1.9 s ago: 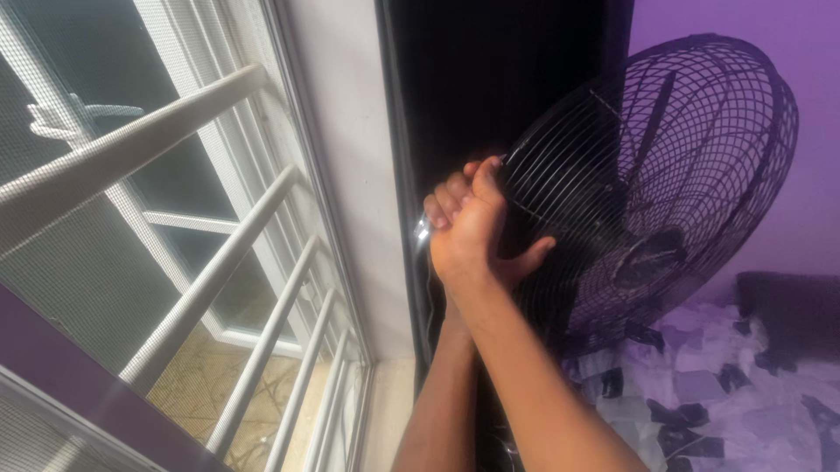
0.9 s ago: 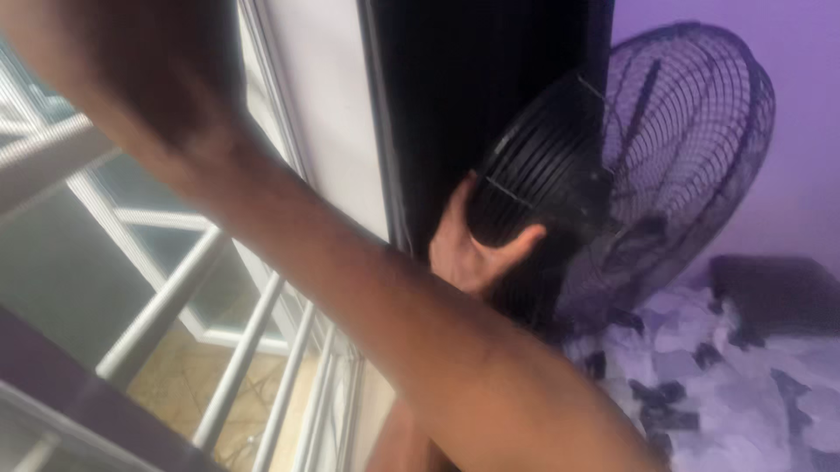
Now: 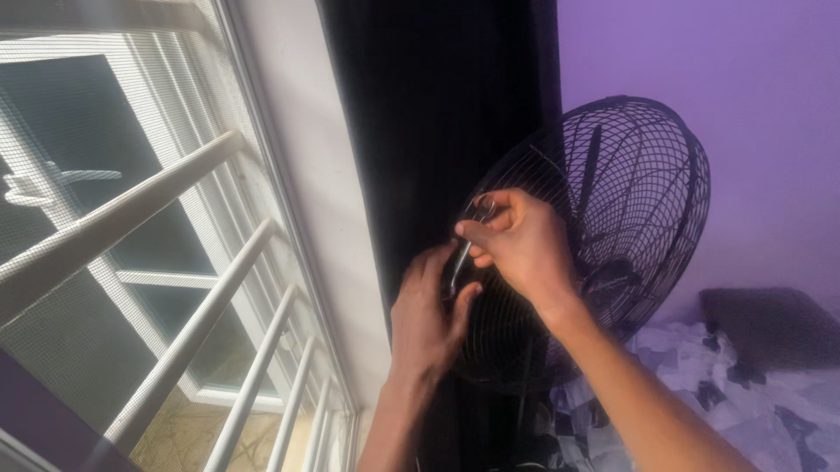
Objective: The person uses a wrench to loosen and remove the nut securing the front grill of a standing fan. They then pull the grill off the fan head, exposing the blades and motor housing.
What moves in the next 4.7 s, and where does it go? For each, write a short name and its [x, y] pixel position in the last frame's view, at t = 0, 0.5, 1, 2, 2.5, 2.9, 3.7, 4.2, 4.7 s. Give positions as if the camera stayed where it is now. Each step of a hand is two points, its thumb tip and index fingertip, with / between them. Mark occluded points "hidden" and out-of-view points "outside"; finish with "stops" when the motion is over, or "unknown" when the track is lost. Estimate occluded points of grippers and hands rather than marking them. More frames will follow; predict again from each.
silver open-end wrench: [462, 256] [436, 245] [436, 218] [447, 222] [441, 212] [437, 216] [440, 223] [461, 204] [433, 212]
black standing fan with wire grill: [580, 243] [594, 236] [595, 232] [585, 236] [587, 242] [585, 238] [576, 236] stops
left hand: [476, 289]/[448, 245] [427, 254]/[433, 240] [422, 225]/[427, 211] [437, 220]/[432, 217] [437, 211]/[432, 206] [440, 218]/[432, 218] [458, 217]/[446, 212] [462, 206]/[455, 203] [447, 214]/[433, 208]
right hand: [461, 226]/[480, 205] [535, 110]/[539, 105] [558, 105]/[564, 115] [498, 163]/[500, 167] stops

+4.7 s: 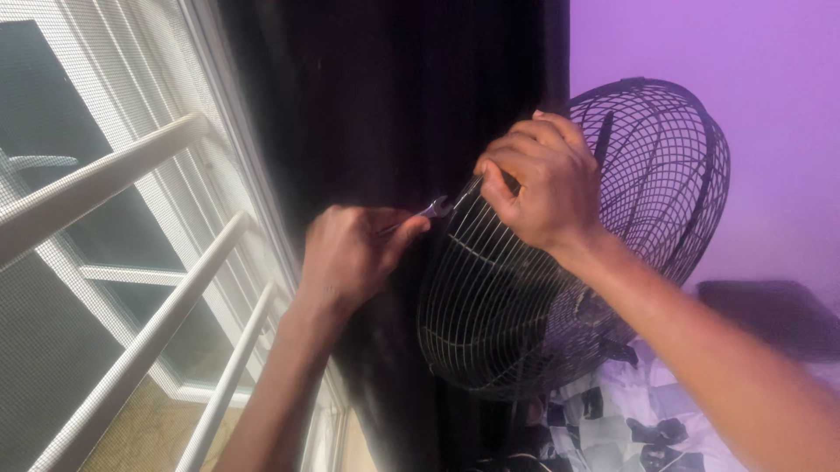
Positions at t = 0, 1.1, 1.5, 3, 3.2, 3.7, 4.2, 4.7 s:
silver open-end wrench: [412, 219] [421, 233] [431, 223] [441, 202] [428, 221] [452, 225] [434, 222] [432, 224]
left hand: [427, 222]/[412, 214] [428, 232]/[419, 225] [436, 228]/[427, 218] [436, 201]/[417, 193] [433, 220]/[420, 219] [464, 231]/[462, 214] [430, 231]/[429, 210] [432, 232]/[423, 220]

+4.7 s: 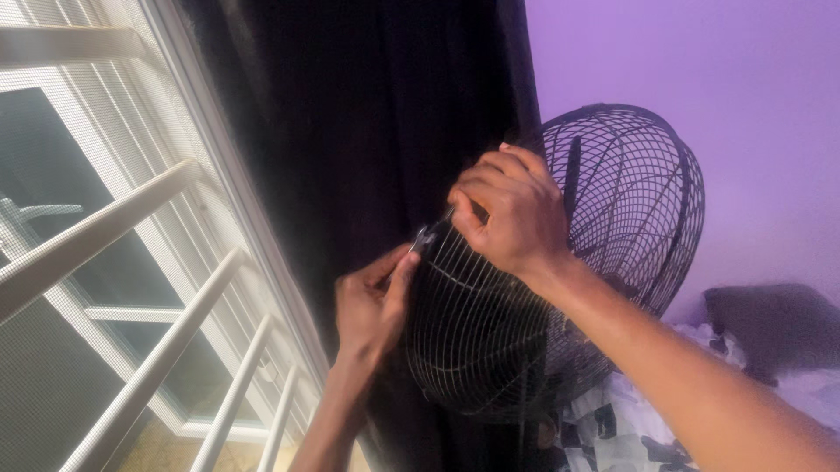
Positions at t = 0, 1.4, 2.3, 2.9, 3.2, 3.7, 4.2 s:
silver open-end wrench: [415, 248] [395, 244] [420, 247] hidden hidden hidden [428, 262]
black standing fan with wire grill: [555, 266] [574, 279] [577, 271] stops
left hand: [414, 256]/[407, 245] [406, 252]/[402, 257] [426, 238]/[430, 257] [422, 242]/[449, 291] [422, 244]/[447, 289] [419, 247]/[449, 290] [415, 252]/[444, 290]
right hand: [457, 195]/[459, 200] [432, 231]/[460, 208] [437, 242]/[492, 176] [441, 238]/[480, 203] [441, 236]/[479, 210] [437, 244]/[478, 197] [438, 242]/[494, 203]

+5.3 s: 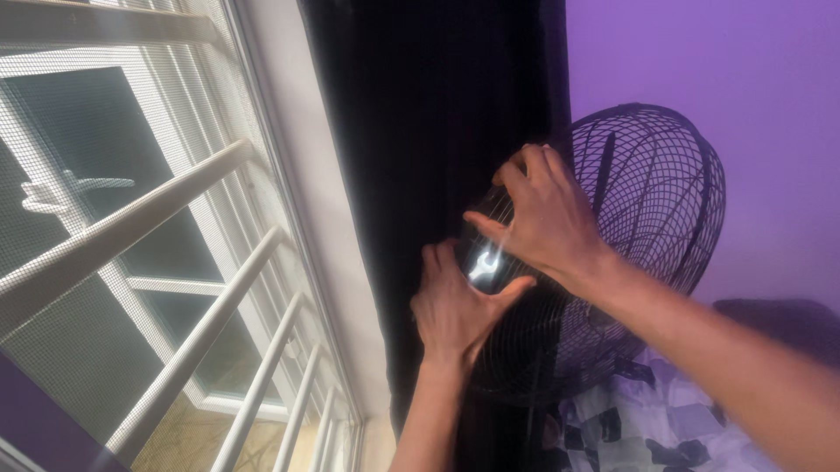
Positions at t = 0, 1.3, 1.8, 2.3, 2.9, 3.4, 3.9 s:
silver open-end wrench: [483, 266] [489, 290] [483, 292] [476, 289] [482, 293] [482, 295] [376, 345]
black standing fan with wire grill: [588, 258] [590, 261] [588, 255] [582, 255] [585, 254] [583, 259] [558, 253]
left hand: [536, 284]/[456, 254] [527, 279]/[455, 259] [522, 285]/[454, 269] [520, 282]/[447, 267] [523, 285]/[447, 267] [523, 286]/[448, 265] [383, 328]/[416, 339]
right hand: [470, 219]/[506, 179] [646, 165]/[645, 195] [470, 205]/[489, 192] [468, 192]/[496, 179] [479, 182]/[491, 159] [479, 186]/[491, 175] [488, 269]/[486, 241]

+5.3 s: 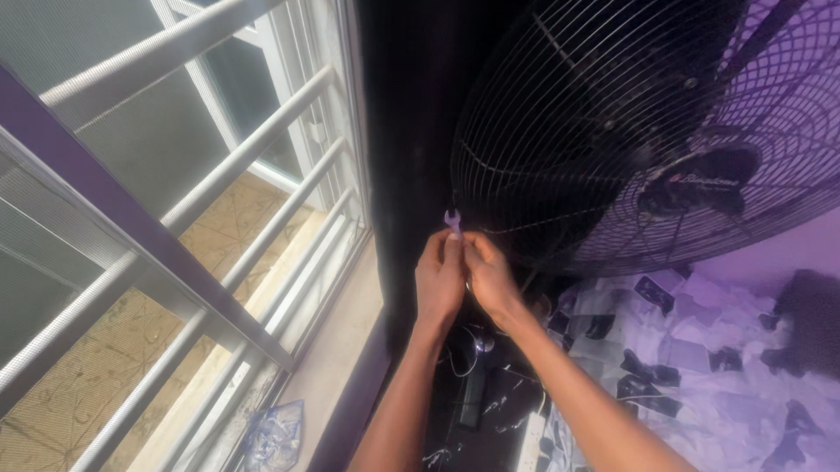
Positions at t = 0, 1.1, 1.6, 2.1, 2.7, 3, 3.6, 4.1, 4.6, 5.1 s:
silver open-end wrench: [457, 239] [461, 238] [474, 52] outside outside outside [635, 54] [452, 235] [466, 219] [467, 232]
black standing fan with wire grill: [650, 131] [650, 131] [642, 121] [633, 95] [627, 81] [633, 75] [608, 82] [607, 117] [563, 132] [563, 132]
black curtain: [420, 118] [451, 61] outside outside [430, 134] stops
left hand: [452, 239]/[459, 236] [415, 142]/[435, 134] [509, 125]/[527, 128] [526, 111]/[533, 127] [461, 147]/[470, 150] [457, 144]/[475, 142] [453, 177]/[482, 168] [430, 206]/[461, 197] [443, 213]/[471, 204] [448, 223]/[464, 218]
right hand: [463, 245]/[449, 243] [461, 248]/[449, 248] [487, 75]/[489, 61] outside outside outside/[537, 5] [517, 167]/[494, 182] [456, 246]/[445, 241] [463, 233]/[459, 221] [468, 224]/[451, 225]

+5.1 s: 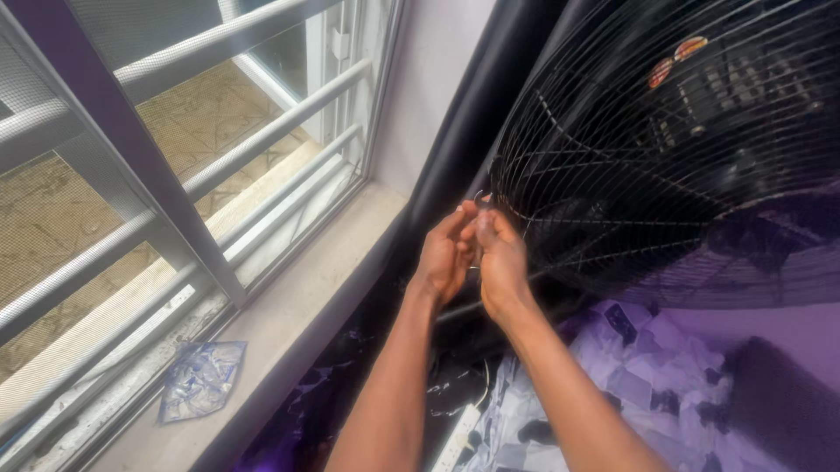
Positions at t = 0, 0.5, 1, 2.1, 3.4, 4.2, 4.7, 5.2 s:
silver open-end wrench: [480, 223] [490, 210] [500, 173] [497, 186] [486, 180] [493, 184] [492, 193] [495, 178]
left hand: [461, 206]/[482, 207] [487, 214]/[487, 207] [501, 182]/[502, 178] [498, 194]/[503, 190] [489, 172]/[487, 182] [494, 180]/[493, 191] [498, 192]/[493, 187] [493, 184]/[505, 186]
right hand: [485, 215]/[465, 209] [489, 230]/[484, 213] [534, 185]/[519, 157] [590, 247]/[517, 217] [598, 231]/[544, 182] [533, 233]/[495, 213] [487, 221]/[484, 209] [485, 203]/[477, 201]

